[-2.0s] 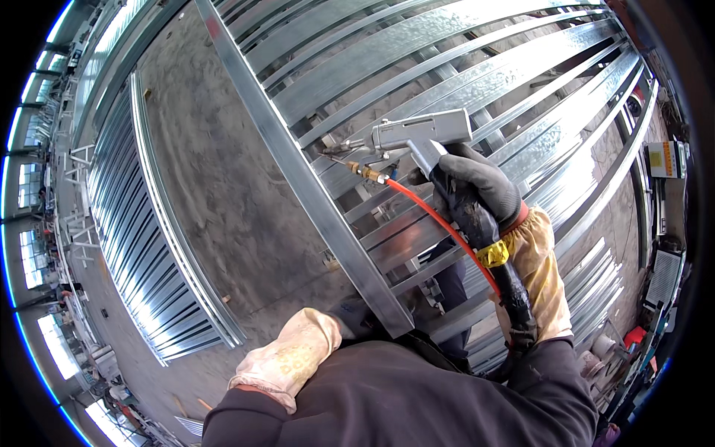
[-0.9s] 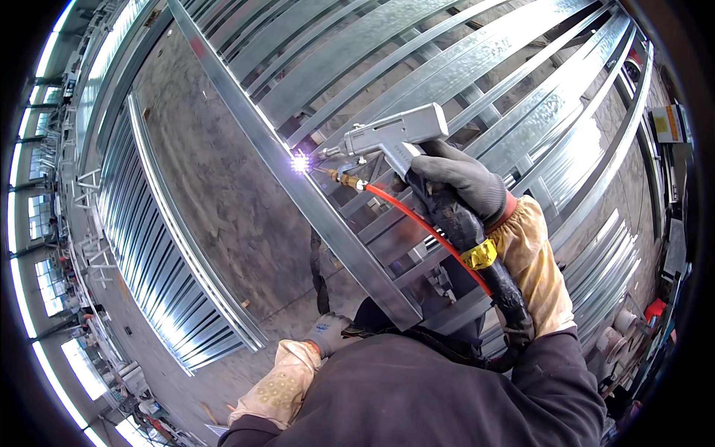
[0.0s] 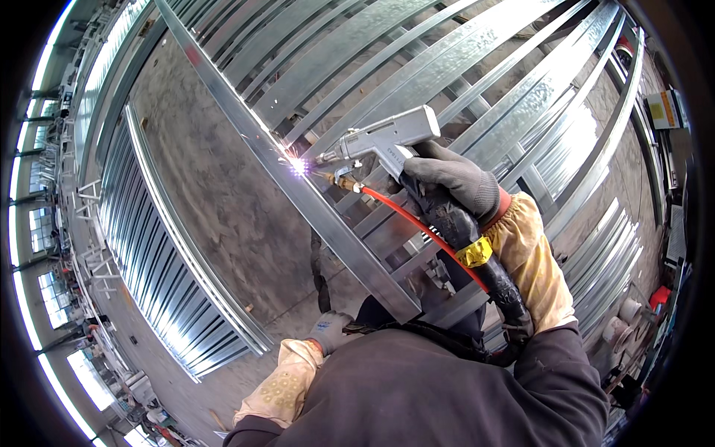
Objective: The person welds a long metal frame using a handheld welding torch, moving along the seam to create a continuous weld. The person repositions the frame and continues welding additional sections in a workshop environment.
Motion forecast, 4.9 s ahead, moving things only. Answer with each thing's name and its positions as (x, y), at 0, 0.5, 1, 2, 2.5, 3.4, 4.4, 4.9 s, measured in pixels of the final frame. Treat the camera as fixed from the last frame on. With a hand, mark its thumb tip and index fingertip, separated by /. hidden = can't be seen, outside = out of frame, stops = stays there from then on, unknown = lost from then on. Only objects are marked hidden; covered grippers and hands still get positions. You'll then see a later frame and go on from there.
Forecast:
handheld welding torch with black cable: (393, 152) (398, 158) (404, 165) (412, 177) (417, 183) (441, 206) (432, 203) (433, 207)
right hand: (410, 163)/(391, 143) (417, 170)/(399, 152) (421, 178)/(401, 158) (430, 191)/(409, 167) (434, 195)/(413, 171) (464, 225)/(441, 193) (451, 224)/(433, 192) (455, 230)/(434, 200)

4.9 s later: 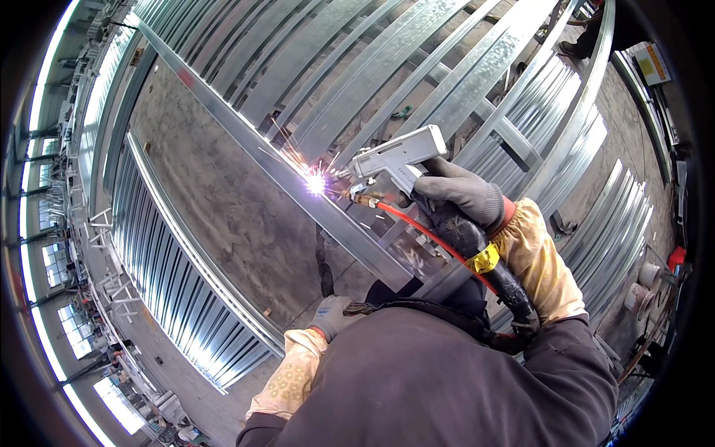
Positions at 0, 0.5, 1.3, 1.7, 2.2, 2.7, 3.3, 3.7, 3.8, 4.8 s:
handheld welding torch with black cable: (401, 168) (403, 170) (407, 175) (407, 175) (421, 184) (426, 198) (421, 194) (421, 194) (420, 194) (425, 202)
right hand: (421, 182)/(405, 163) (421, 187)/(405, 164) (425, 191)/(407, 169) (425, 192)/(409, 169) (442, 201)/(423, 175) (445, 214)/(426, 187) (440, 211)/(422, 184) (440, 212)/(422, 183) (439, 213)/(423, 183) (445, 221)/(426, 192)

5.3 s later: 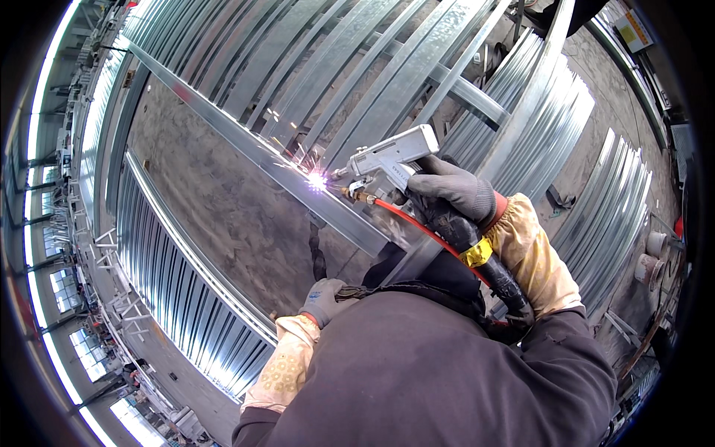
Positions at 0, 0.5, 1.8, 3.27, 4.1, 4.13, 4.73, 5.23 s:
handheld welding torch with black cable: (394, 167) (398, 170) (410, 183) (429, 205) (442, 215) stops
right hand: (412, 179)/(398, 159) (417, 184)/(402, 162) (428, 198)/(413, 173) (446, 222)/(428, 191) (460, 234)/(442, 216) stops

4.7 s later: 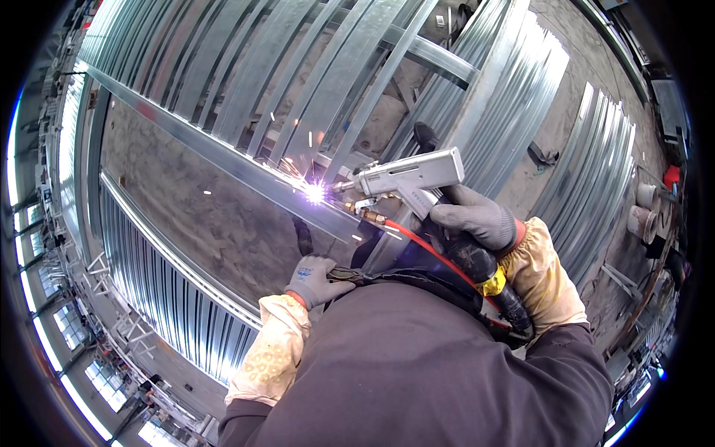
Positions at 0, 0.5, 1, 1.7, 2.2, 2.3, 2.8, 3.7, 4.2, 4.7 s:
handheld welding torch with black cable: (414, 188) (417, 190) (421, 194) (426, 198) (431, 201) (438, 201) (569, 195) hidden hidden (66, 218)
left hand: (351, 286)/(333, 275) (350, 286)/(333, 276) (351, 286)/(333, 276) (353, 286)/(334, 276) (354, 286)/(335, 275) (355, 286)/(337, 273) (355, 291)/(344, 275) (341, 313)/(335, 299) (318, 306)/(317, 290) (146, 321)/(147, 287)
right hand: (435, 209)/(414, 187) (438, 212)/(419, 187) (442, 216)/(422, 192) (447, 222)/(428, 197) (453, 230)/(432, 199) (462, 229)/(439, 199) (584, 269)/(565, 182) unknown

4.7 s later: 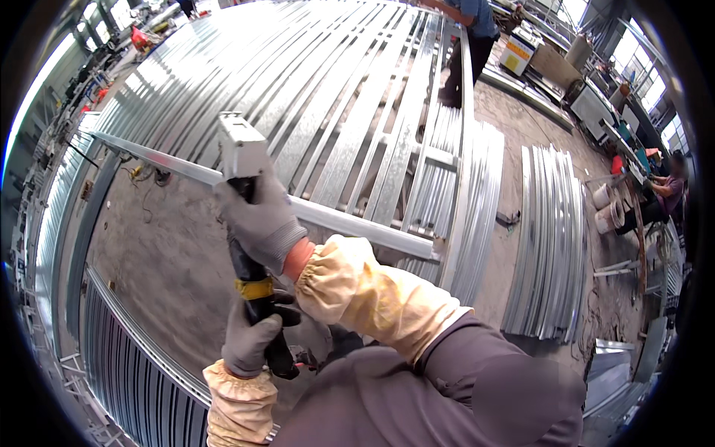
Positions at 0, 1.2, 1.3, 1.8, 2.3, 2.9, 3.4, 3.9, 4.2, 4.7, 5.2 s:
handheld welding torch with black cable: (242, 173) (219, 274) (224, 270) (236, 270) (233, 273) (236, 277) (227, 278) (185, 282) (157, 277) (128, 262) (92, 234)
left hand: (282, 317)/(278, 289) (230, 315)/(231, 320) (234, 311)/(234, 316) (241, 307)/(241, 312) (240, 310)/(240, 314) (242, 317)/(241, 322) (233, 315)/(233, 319) (189, 316)/(190, 321) (165, 301)/(167, 305) (133, 275)/(136, 280) (95, 249)/(96, 252)
right hand: (226, 192)/(248, 151) (359, 225)/(357, 227) (360, 227)/(358, 231) (355, 221)/(351, 227) (354, 224)/(361, 229) (364, 221)/(361, 223) (345, 201)/(347, 197) (218, 217)/(218, 210) (189, 203)/(192, 198) (142, 165)/(141, 165) (108, 175)/(109, 173)

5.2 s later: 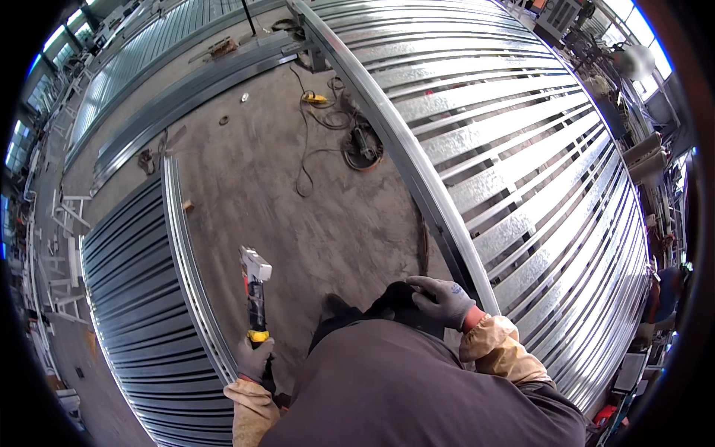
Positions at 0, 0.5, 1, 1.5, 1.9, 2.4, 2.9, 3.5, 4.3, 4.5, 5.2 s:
handheld welding torch with black cable: (256, 279) (150, 75) (223, 1) (214, 42) (197, 66) (234, 32) (267, 29) (284, 37) (297, 61) stops
left hand: (270, 340)/(264, 338) (188, 134)/(186, 131) (253, 33)/(254, 37) (241, 44)/(241, 46) (228, 58)/(230, 58) (246, 39)/(258, 45) (232, 58)/(232, 66) (220, 48)/(219, 51) (236, 25)/(235, 28) (251, 10)/(252, 13) (272, 5)/(275, 8)
right hand: (419, 297)/(413, 280) (353, 171)/(348, 160) (298, 101)/(297, 82) (285, 92)/(286, 85) (279, 63)/(279, 57) (281, 25)/(280, 19) (278, 34)/(276, 32) (291, 42)/(293, 41) (304, 60)/(304, 63) (306, 59)/(306, 61) (290, 62)/(290, 63)

